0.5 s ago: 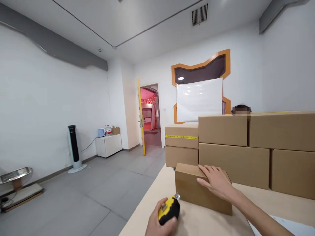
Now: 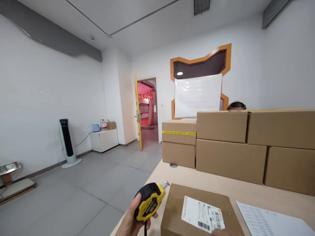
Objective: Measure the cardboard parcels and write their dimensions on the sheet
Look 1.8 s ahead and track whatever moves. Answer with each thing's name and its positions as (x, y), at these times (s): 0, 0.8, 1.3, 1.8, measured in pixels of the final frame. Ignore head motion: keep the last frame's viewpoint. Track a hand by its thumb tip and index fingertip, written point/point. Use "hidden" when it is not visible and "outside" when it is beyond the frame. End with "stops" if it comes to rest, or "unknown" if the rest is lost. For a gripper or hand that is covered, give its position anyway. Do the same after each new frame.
yellow and black tape measure: (149, 201) (158, 189) stops
flat cardboard parcel with shipping label: (201, 196) (205, 224) stops
left hand: (143, 191)/(154, 193) (159, 173)/(162, 184) (156, 174)/(156, 183) (155, 175)/(156, 183)

